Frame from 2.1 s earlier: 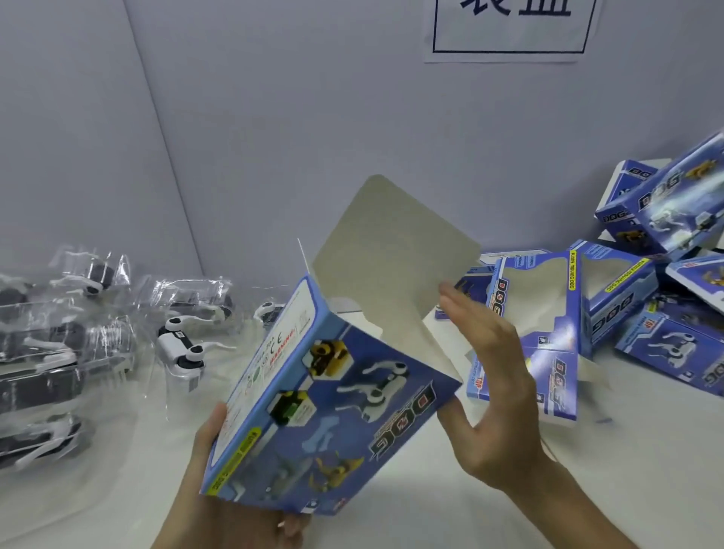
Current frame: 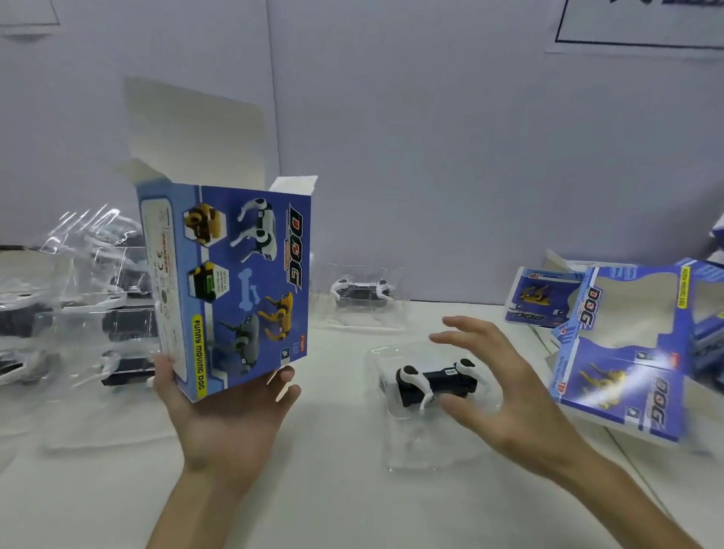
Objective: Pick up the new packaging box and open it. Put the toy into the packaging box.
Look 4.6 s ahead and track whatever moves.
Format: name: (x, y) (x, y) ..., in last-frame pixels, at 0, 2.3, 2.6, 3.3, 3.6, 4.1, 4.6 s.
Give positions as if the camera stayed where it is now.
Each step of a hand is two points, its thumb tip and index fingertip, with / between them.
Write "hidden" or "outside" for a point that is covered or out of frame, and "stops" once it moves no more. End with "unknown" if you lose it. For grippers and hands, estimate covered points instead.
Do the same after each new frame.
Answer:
blue DOG packaging box: (226, 283) hidden (387, 374) (478, 399) (453, 409) (460, 429) (492, 428)
toy robot dog in clear tray: (433, 391) hidden hidden (493, 325) (484, 342) (485, 355) hidden
right hand: (437, 399)/(429, 343) (571, 357)/(573, 362) (488, 402)/(472, 343) (543, 354)/(551, 299) (510, 386)/(523, 309) (512, 375)/(482, 349) (519, 347)/(487, 338)

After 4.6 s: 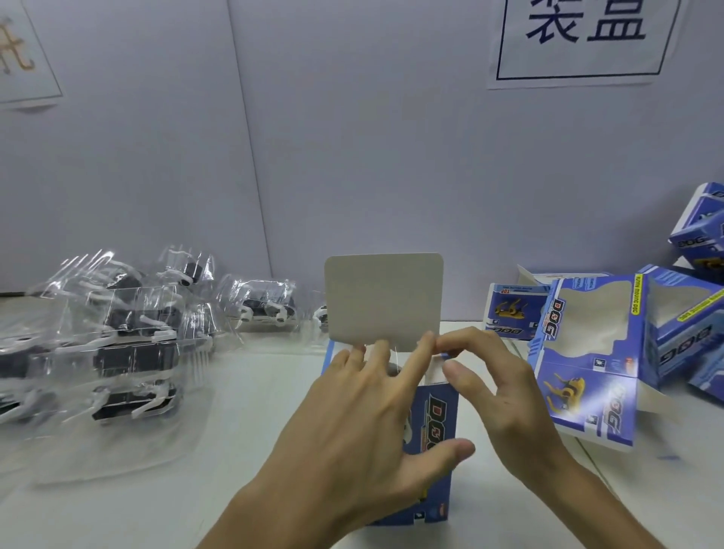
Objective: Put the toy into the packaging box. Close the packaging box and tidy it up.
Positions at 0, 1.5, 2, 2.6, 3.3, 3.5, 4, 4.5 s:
blue DOG packaging box: (421, 436) (428, 427) (424, 429) (423, 455) (414, 446) (410, 448) (404, 441) (397, 440)
left hand: (479, 460)/(447, 321) (485, 460)/(456, 330) (468, 435)/(442, 329) (435, 440)/(428, 397) (406, 467)/(409, 464) (406, 479)/(410, 472) (406, 484)/(417, 460) (418, 492)/(430, 479)
right hand: (446, 360)/(425, 353) (322, 246)/(357, 302) (325, 281)/(389, 283) (375, 360)/(335, 343) (373, 377)/(327, 358) (356, 372)/(314, 354) (392, 372)/(359, 350) (406, 379)/(390, 364)

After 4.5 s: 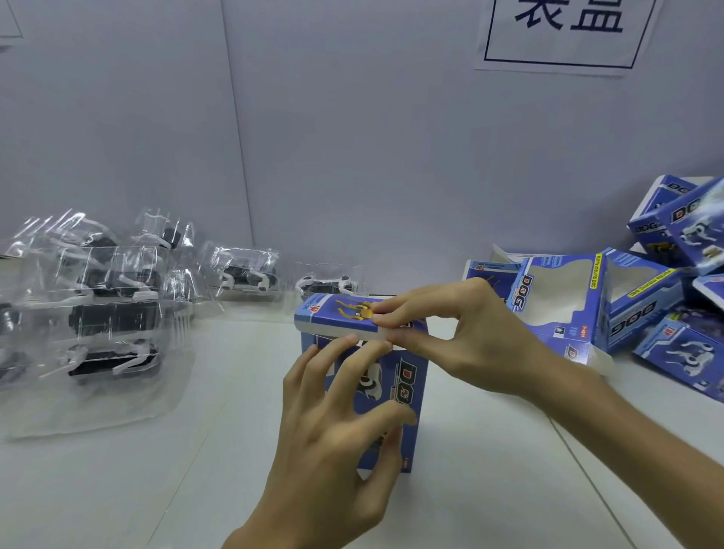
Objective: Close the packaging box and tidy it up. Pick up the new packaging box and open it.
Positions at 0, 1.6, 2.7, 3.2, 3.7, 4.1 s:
blue DOG packaging box: (379, 385) (367, 381) (426, 391) hidden hidden hidden
blue DOG packaging box: (557, 306) (557, 306) (557, 306) (557, 306) (558, 302) (412, 279)
left hand: (396, 429)/(407, 418) (323, 340)/(327, 328) unknown
right hand: (389, 331)/(375, 318) (401, 351)/(423, 291) (472, 349)/(479, 367) unknown

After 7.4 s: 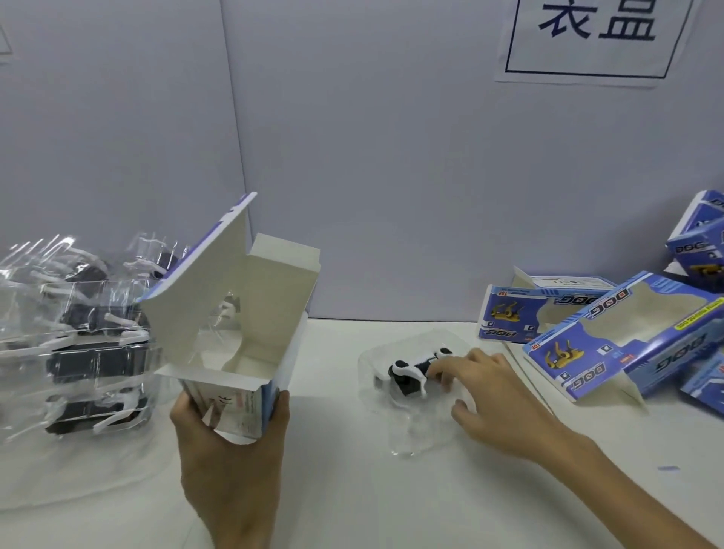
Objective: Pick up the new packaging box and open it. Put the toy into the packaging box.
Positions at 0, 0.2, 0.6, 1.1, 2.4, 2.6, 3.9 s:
blue DOG packaging box: hidden (251, 340) (267, 344) (287, 361) (362, 382) (331, 368) (425, 441)
toy robot dog in clear tray: (419, 379) (428, 411) (420, 421) (433, 428) (446, 383) (378, 296) (393, 387)
right hand: (454, 401)/(423, 375) (467, 455)/(459, 389) (462, 498)/(457, 426) (467, 440)/(461, 432) (524, 414)/(522, 357) (564, 383)/(551, 353) (361, 346)/(391, 381)

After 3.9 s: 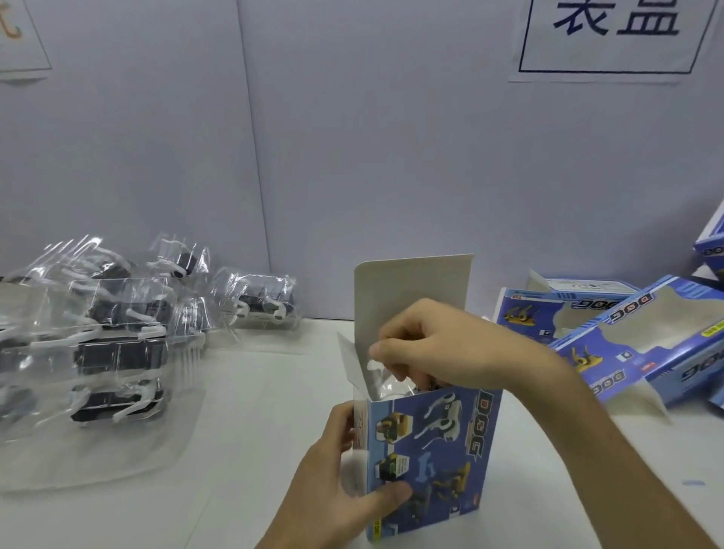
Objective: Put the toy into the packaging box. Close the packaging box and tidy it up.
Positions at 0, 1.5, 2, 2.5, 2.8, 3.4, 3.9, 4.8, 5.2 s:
blue DOG packaging box: (428, 441) (473, 386) (479, 387) (506, 386) (508, 387) (505, 388) (496, 380) (477, 378) (478, 379)
toy robot dog in clear tray: (394, 385) (468, 328) hidden hidden hidden hidden hidden hidden hidden
left hand: (415, 483)/(374, 401) (460, 356)/(460, 324) (492, 358)/(505, 273) (551, 389)/(550, 306) (528, 379)/(535, 342) (521, 380)/(525, 335) (508, 403)/(495, 361) (476, 387)/(478, 335) (479, 391)/(477, 346)
right hand: (365, 344)/(394, 379) (521, 278)/(505, 245) (485, 306)/(480, 281) (543, 255)/(501, 257) (546, 258)/(506, 279) (499, 305)/(467, 286) (482, 312)/(455, 298) (482, 318)/(467, 313) (489, 325)/(481, 325)

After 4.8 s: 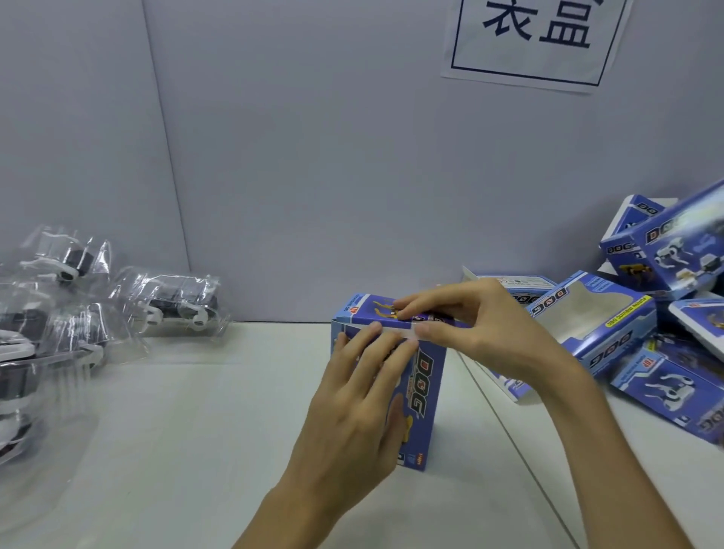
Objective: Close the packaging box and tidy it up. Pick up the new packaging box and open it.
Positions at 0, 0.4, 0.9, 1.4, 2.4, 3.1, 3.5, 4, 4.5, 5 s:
blue DOG packaging box: (407, 385) (409, 386) (384, 372) (387, 372) (384, 364) (367, 319) (490, 267) hidden hidden hidden
toy robot dog in clear tray: hidden hidden hidden hidden hidden (368, 290) (490, 245) hidden hidden hidden
blue DOG packaging box: (588, 323) (588, 323) (588, 323) (588, 323) (588, 323) (588, 323) (588, 323) (588, 323) (537, 318) (426, 329)
left hand: (407, 394)/(408, 339) (409, 398)/(408, 350) (352, 357)/(358, 310) (348, 341)/(355, 312) (345, 336)/(352, 318) (374, 378)/(372, 305) (422, 412)/(433, 350) unknown
right hand: (413, 321)/(397, 315) (421, 327)/(412, 328) (425, 323)/(408, 299) (423, 335)/(406, 309) (390, 322)/(378, 314) (439, 284)/(423, 329) (548, 265)/(546, 285) unknown

